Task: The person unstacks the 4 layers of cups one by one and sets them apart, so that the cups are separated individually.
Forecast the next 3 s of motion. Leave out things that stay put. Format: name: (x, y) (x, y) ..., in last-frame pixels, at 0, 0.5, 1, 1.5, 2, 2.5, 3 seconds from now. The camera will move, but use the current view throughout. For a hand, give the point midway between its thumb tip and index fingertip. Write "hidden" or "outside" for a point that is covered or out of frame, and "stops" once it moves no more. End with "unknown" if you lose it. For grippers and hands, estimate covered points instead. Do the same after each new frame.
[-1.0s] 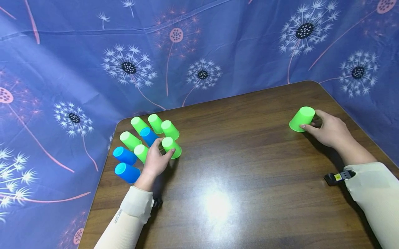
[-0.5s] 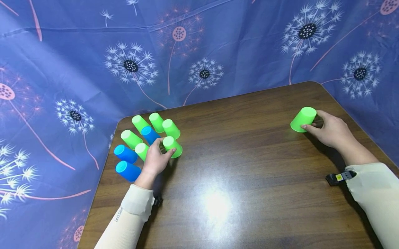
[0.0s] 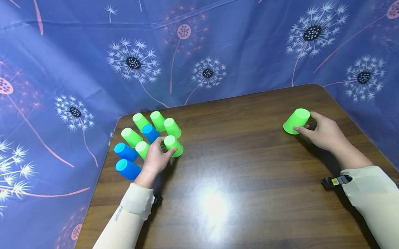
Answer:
green plastic cup: (297, 121) (261, 124) (229, 128) (203, 135) (191, 136) (186, 133) (184, 134)
right hand: (304, 123) (269, 124) (235, 127) (208, 135) (194, 136) (190, 134) (188, 134)

